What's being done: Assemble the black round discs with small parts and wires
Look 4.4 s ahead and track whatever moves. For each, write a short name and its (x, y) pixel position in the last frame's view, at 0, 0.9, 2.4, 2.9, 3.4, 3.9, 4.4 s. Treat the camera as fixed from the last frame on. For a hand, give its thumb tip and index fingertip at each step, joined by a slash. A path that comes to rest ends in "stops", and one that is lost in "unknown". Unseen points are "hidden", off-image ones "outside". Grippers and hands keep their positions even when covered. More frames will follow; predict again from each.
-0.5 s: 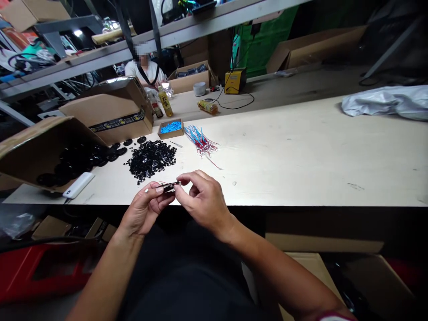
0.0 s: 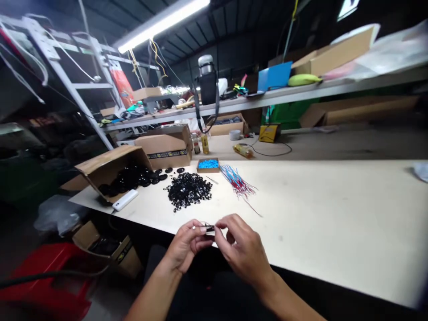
black round disc with red wire: (209, 229) (182, 224) (185, 226) stops
left hand: (209, 229)/(201, 228) (181, 228)/(179, 228) (183, 229)/(180, 230) (182, 231)/(179, 233) (182, 232)/(181, 233) (186, 230)/(186, 230) (185, 232)/(183, 230)
right hand: (220, 228)/(216, 230) (189, 227)/(190, 230) (187, 225)/(195, 227) (182, 227)/(191, 224) (187, 229)/(191, 228) (187, 228)/(191, 227) (180, 232)/(187, 229)

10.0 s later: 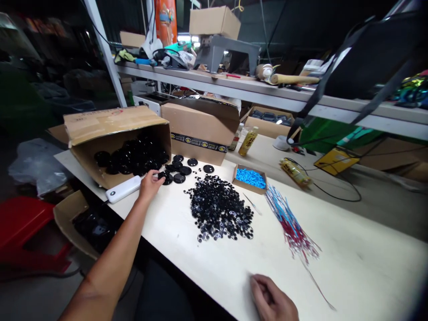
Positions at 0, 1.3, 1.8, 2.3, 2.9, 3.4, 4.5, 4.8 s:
black round disc with two holes: (159, 177) (145, 177) (186, 227) (204, 267) (175, 255) (177, 240) (179, 227) (178, 228)
left hand: (164, 178)/(160, 174) (153, 173)/(151, 173) (179, 221)/(192, 229) (197, 255)/(205, 259) (178, 251)/(175, 249) (179, 234)/(179, 233) (178, 222)/(180, 221) (177, 223)/(180, 222)
right hand: (252, 282)/(252, 283) (251, 281)/(251, 281) (245, 272)/(245, 273) (209, 264)/(211, 267) (203, 240)/(199, 231) (207, 218)/(205, 212) (200, 183)/(198, 182) (203, 183)/(205, 178)

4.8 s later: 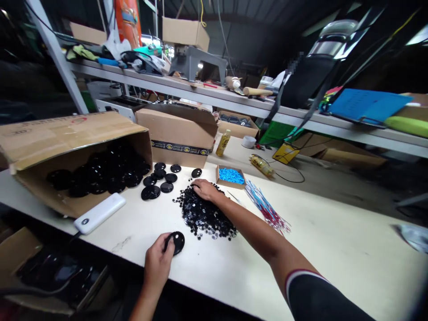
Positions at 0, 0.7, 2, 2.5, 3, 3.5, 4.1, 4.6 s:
black round disc with two holes: (175, 243) (174, 242) (206, 305) (213, 318) (211, 320) outside (216, 317) (220, 306)
small black ring part: hidden hidden hidden hidden hidden (219, 209) (227, 218) (238, 243)
left hand: (174, 237)/(176, 235) (175, 238)/(174, 235) (209, 300)/(202, 292) (213, 309)/(210, 300) (214, 314)/(206, 302) (218, 320)/(210, 309) (218, 310)/(213, 304) (222, 300)/(214, 290)
right hand: (191, 188)/(191, 184) (206, 214)/(198, 207) (212, 216)/(205, 213) (200, 231)/(194, 224) (210, 217)/(202, 214) (219, 212)/(216, 205) (227, 218)/(224, 210) (241, 246)/(237, 236)

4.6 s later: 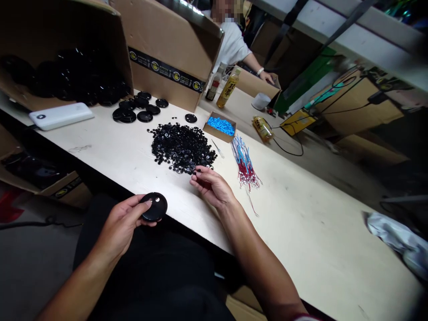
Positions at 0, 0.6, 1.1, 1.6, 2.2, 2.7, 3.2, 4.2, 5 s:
black round disc with two holes: (154, 207) (164, 212) (169, 207) (174, 203) (176, 211) (175, 214) (173, 215) (173, 212) (174, 215)
small black ring part: (195, 173) (205, 193) (201, 192) (202, 195) (199, 204) (181, 209) (176, 208) hidden hidden
left hand: (155, 201)/(156, 199) (167, 206)/(166, 205) unknown
right hand: (196, 175)/(197, 168) (215, 199)/(204, 194) (204, 196)/(205, 192) (205, 198)/(201, 195) (202, 209)/(202, 202) (185, 212)/(177, 208) (180, 212)/(173, 205) (182, 209)/(182, 197) (177, 210)/(179, 211)

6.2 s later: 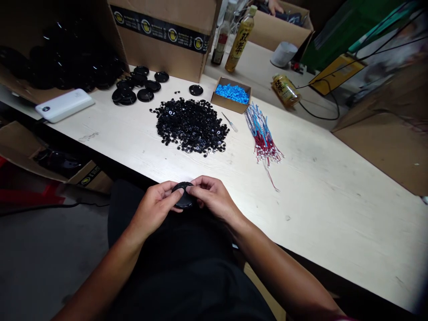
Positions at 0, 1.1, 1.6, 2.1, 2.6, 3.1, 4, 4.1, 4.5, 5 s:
black round disc with two holes: (184, 195) (184, 195) (184, 197) (181, 193) (190, 189) (219, 179) (244, 175) (243, 175) (233, 174) (206, 159)
left hand: (187, 189)/(188, 190) (187, 189)/(186, 194) (185, 189)/(186, 192) (184, 185)/(184, 188) (193, 181)/(192, 185) (225, 173)/(218, 177) (253, 167)/(242, 175) (254, 167)/(242, 175) (243, 168)/(234, 175) (212, 152)/(209, 160)
right hand: (186, 187)/(191, 190) (184, 186)/(188, 192) (184, 188)/(189, 193) (186, 187)/(188, 188) (196, 186)/(196, 184) (226, 172)/(222, 176) (249, 171)/(243, 172) (248, 172)/(243, 172) (239, 174)/(236, 172) (211, 156)/(210, 158)

